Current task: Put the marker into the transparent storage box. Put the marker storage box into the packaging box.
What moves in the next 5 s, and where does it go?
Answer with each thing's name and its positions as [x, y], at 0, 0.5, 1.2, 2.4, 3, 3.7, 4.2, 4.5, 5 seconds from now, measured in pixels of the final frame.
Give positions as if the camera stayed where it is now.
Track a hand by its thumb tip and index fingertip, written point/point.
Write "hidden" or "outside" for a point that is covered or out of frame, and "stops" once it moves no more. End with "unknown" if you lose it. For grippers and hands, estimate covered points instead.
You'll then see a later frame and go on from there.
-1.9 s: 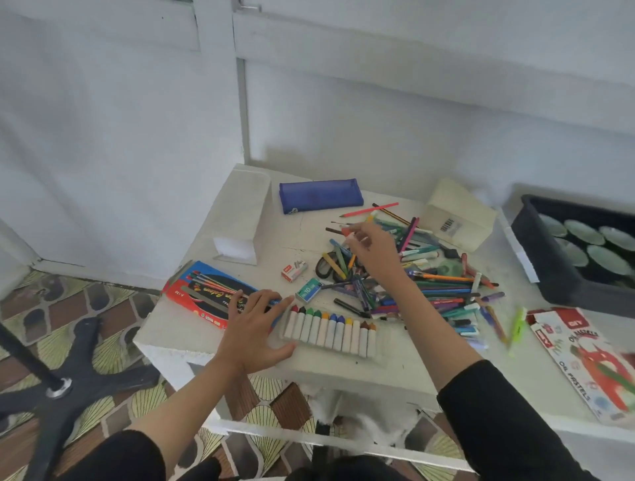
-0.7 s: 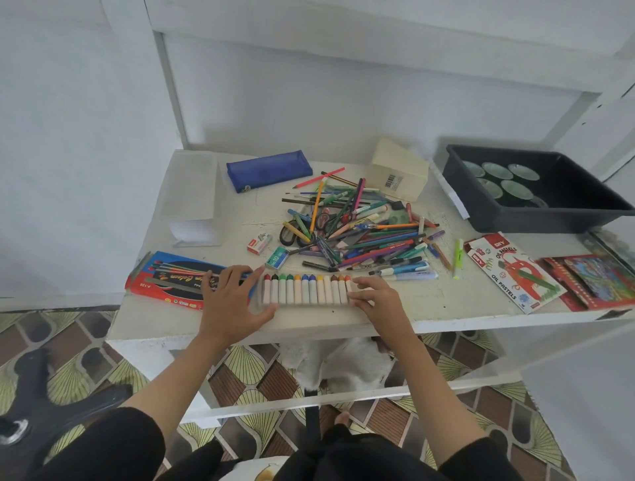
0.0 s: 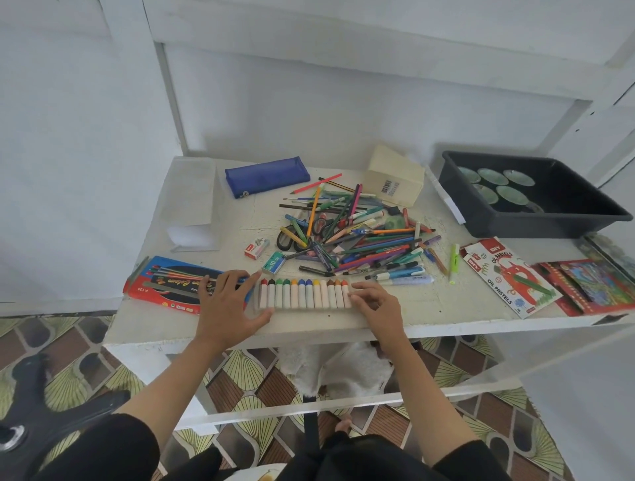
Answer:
transparent tray of markers: [305, 296] [300, 295] [294, 293] [294, 293] [294, 293] [294, 296] [300, 277] [284, 283] [284, 260]
red and blue packaging box: [182, 285] [184, 286] [157, 299] [202, 256] [217, 281] [178, 300] [180, 299] [193, 291] [226, 284]
left hand: [271, 308]/[257, 277] [245, 296]/[246, 267] [198, 289]/[127, 271] [234, 286]/[181, 216] [259, 282]/[235, 213] [218, 315]/[229, 249] [217, 318]/[223, 258] [229, 310]/[238, 258] [263, 297]/[262, 250]
right hand: [352, 297]/[349, 295] [328, 291]/[325, 282] [310, 287]/[309, 277] [222, 235]/[230, 234] [253, 267]/[251, 267] [295, 314]/[297, 275] [301, 297]/[304, 260] [290, 301]/[286, 262] [281, 278]/[279, 224]

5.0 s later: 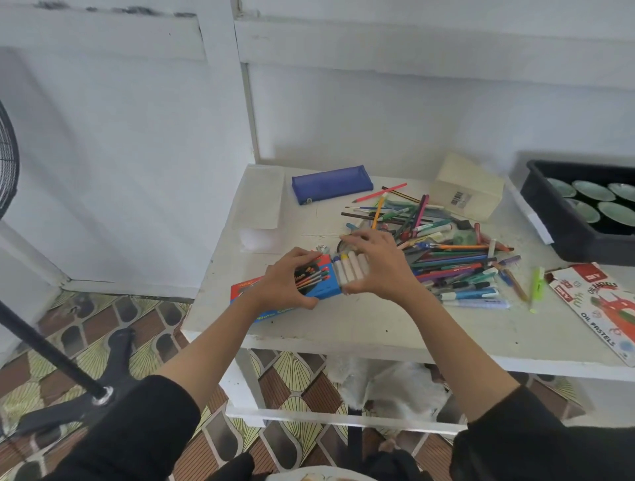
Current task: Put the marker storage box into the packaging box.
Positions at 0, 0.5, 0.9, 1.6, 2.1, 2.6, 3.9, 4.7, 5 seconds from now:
transparent tray of markers: [345, 270] [343, 241] hidden hidden hidden hidden hidden hidden hidden
red and blue packaging box: [288, 288] [302, 269] [298, 250] [279, 258] [289, 245] [288, 249] [283, 257] [281, 254] [281, 252]
thin blue paintbrush: hidden hidden hidden hidden hidden [352, 195] [292, 196] hidden hidden
left hand: [321, 304]/[323, 257] [338, 279]/[322, 230] [325, 244]/[281, 201] [283, 226]/[264, 210] [288, 216]/[274, 201] [287, 222]/[271, 209] [286, 231]/[278, 207] [282, 220]/[274, 201] [274, 209]/[271, 195]
right hand: [341, 287]/[341, 233] [348, 240]/[354, 222] [312, 228]/[312, 199] [357, 192]/[347, 194] [358, 205]/[356, 210] [337, 188]/[336, 191] [294, 165]/[290, 172] [289, 198]/[281, 206] [292, 180]/[281, 186]

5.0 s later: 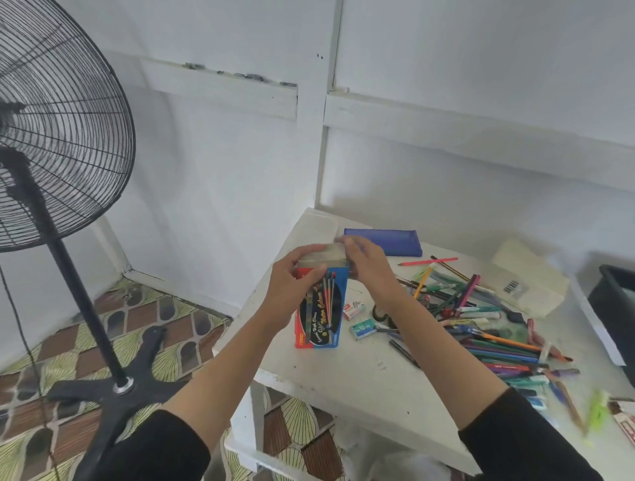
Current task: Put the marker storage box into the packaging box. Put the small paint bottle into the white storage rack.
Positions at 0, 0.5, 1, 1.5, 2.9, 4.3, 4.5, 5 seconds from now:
red and blue packaging box: [320, 303] [322, 298] [324, 300] [327, 302] outside outside outside outside
oil pastels box: [625, 419] [625, 419] [625, 419] [625, 419] outside [630, 452] stops
left hand: [324, 262]/[324, 249] [318, 253]/[305, 234] [320, 250]/[319, 251] [318, 272]/[325, 254] outside outside outside outside
right hand: [346, 239]/[335, 241] [339, 245]/[331, 248] [335, 256]/[328, 252] [348, 263]/[345, 253] outside outside outside outside

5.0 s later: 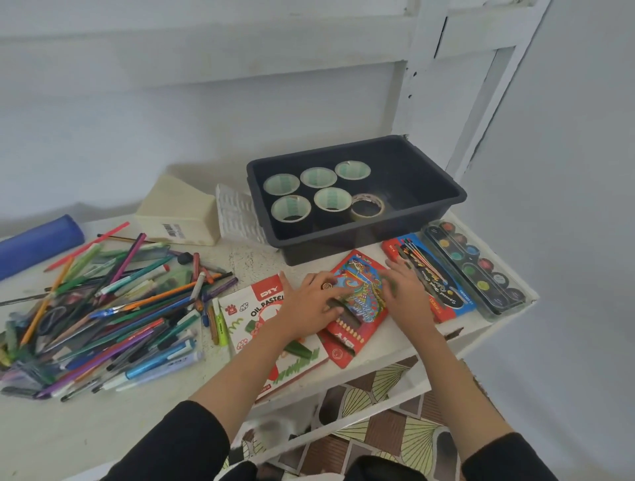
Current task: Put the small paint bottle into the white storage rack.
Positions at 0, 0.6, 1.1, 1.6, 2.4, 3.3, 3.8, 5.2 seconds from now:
pastel green highlighter: hidden [82, 268] [82, 268] [82, 268] [82, 268] [82, 268] [83, 266] outside
left hand: [344, 304]/[353, 286] [173, 306]/[183, 293] outside outside outside outside [36, 286]/[20, 296] outside
right hand: [383, 279]/[377, 270] [227, 307]/[216, 308] [7, 345]/outside outside outside [36, 257]/[27, 256] [89, 257]/[81, 255] outside

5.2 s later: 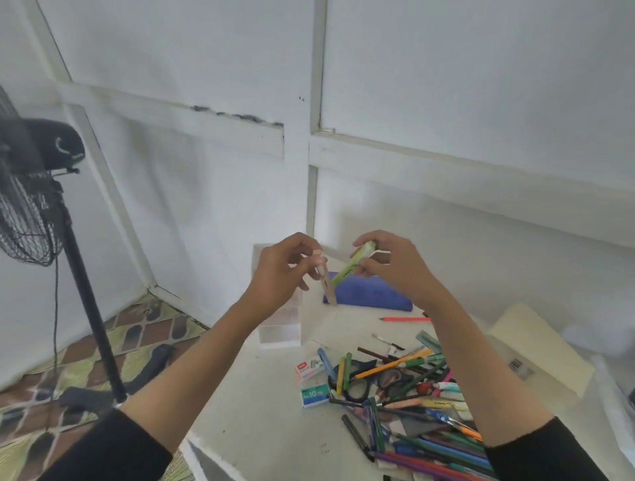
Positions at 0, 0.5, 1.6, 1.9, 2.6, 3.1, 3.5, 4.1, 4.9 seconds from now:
pastel green highlighter: [352, 264] [276, 271] [269, 283] [267, 284] stops
pastel peach highlighter: [324, 278] [250, 269] [259, 284] stops
left hand: [319, 255]/[317, 255] [248, 267]/[247, 264] [265, 286]/[256, 287] [264, 287]/[260, 279] [341, 347]/[353, 346] [417, 392]/[425, 400] [446, 392]/[451, 393] outside [591, 475]/[587, 470]
right hand: [365, 263]/[356, 249] [280, 275]/[269, 264] [275, 292]/[268, 279] [275, 296]/[267, 275] [428, 360]/[414, 357] [501, 423]/[488, 417] [509, 468]/[512, 469] outside outside

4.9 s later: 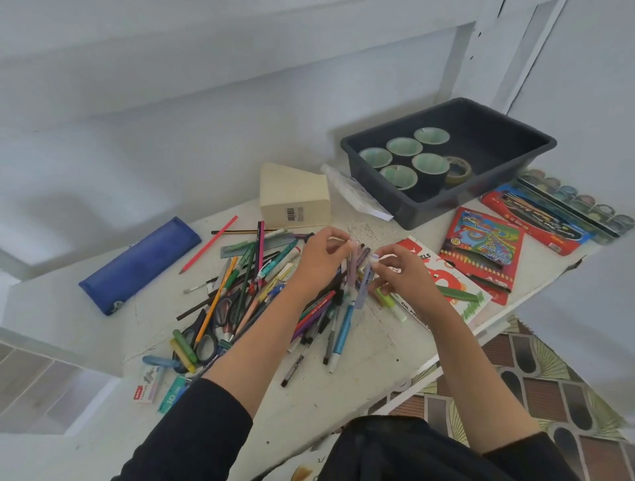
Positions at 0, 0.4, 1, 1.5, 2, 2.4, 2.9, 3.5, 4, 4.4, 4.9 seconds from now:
pastel pink highlighter: [352, 268] [290, 267] [45, 334] outside outside outside outside stops
pastel lavender highlighter: [366, 282] [324, 272] [134, 306] outside outside outside outside stops
yellow-green highlighter: [391, 303] [391, 303] [391, 303] [391, 303] [391, 303] [391, 303] [391, 303] [391, 303] [391, 303] [388, 291] [387, 264]
pastel mint highlighter: hidden hidden hidden hidden hidden hidden hidden [337, 301] [346, 289] [348, 283] [356, 258]
left hand: [354, 242]/[351, 242] [285, 236]/[286, 228] [33, 313]/[12, 312] outside outside outside [9, 341]/[2, 335] [321, 303]/[322, 305] [339, 300]/[337, 293] [348, 284]/[342, 284] [353, 257]/[353, 256]
right hand: [371, 262]/[371, 257] [327, 246]/[323, 240] [135, 280]/[116, 285] [15, 361]/outside outside outside [118, 294]/[113, 293] [398, 284]/[393, 283] [371, 268]/[365, 261] [356, 264]/[360, 256] [362, 242]/[368, 239]

